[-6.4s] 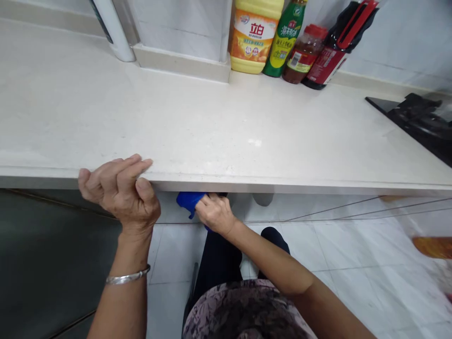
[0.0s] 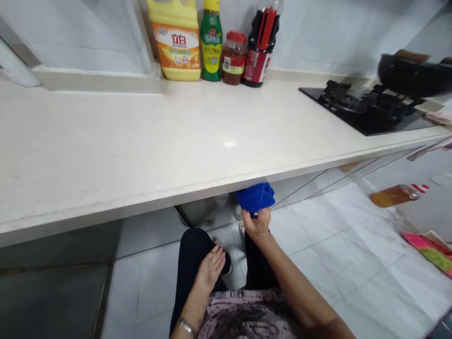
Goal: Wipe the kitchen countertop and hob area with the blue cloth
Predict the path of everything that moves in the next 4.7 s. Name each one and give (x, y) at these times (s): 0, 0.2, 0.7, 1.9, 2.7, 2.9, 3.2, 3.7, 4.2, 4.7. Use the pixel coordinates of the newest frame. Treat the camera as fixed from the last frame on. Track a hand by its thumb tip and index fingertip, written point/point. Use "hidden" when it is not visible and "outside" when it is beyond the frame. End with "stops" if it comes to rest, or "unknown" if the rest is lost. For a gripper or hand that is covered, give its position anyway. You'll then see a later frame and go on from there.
blue cloth: (256, 197) (242, 207) (237, 217) hidden (290, 188) (292, 188) (272, 190) (246, 195) (283, 186) (311, 181)
left hand: (217, 252)/(218, 245) (209, 246)/(212, 239) (211, 247)/(215, 241) (220, 250)/(222, 244) stops
right hand: (243, 208)/(244, 206) (235, 214)/(233, 215) (237, 223)/(236, 227) unknown

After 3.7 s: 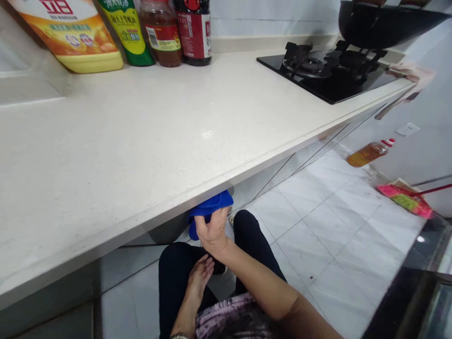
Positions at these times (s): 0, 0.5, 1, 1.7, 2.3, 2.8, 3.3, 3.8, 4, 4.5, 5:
blue cloth: (210, 207) (252, 185) (282, 170) (233, 196) (204, 217) (202, 271) (193, 274) (202, 276) (201, 288) (137, 167) (140, 161)
left hand: (206, 263)/(207, 256) (205, 262)/(206, 255) (207, 260)/(208, 254) (207, 259)/(210, 253) (205, 262)/(207, 256) (192, 273)/(202, 267) (182, 291)/(185, 279) (176, 292)/(185, 278) (178, 297)/(185, 285) (50, 176)/(68, 154) (77, 127)/(96, 140)
right hand: (198, 215)/(189, 212) (251, 182)/(252, 175) (292, 158)/(295, 153) (228, 195)/(226, 189) (202, 213)/(201, 212) (202, 241)/(199, 256) (212, 237)/(197, 248) (221, 247)/(211, 247) (212, 258)/(206, 253) (194, 128)/(215, 152) (144, 178)/(127, 152)

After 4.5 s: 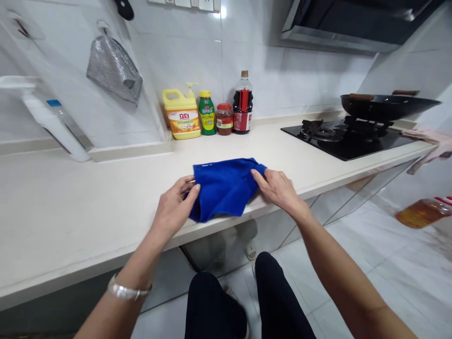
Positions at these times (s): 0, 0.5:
left hand: (201, 187)/(197, 179) (191, 168)/(191, 174)
right hand: (253, 172)/(261, 186) (218, 197)/(210, 182)

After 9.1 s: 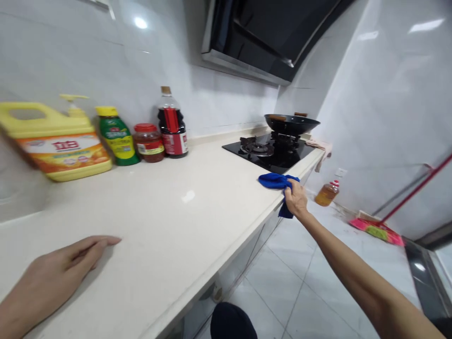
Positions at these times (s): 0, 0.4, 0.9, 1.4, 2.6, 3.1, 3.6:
blue cloth: (280, 187) (247, 223) (142, 313) outside hidden hidden outside
right hand: (287, 188)/(285, 180) (252, 230)/(250, 212) outside/(149, 298) outside/(141, 321) unknown

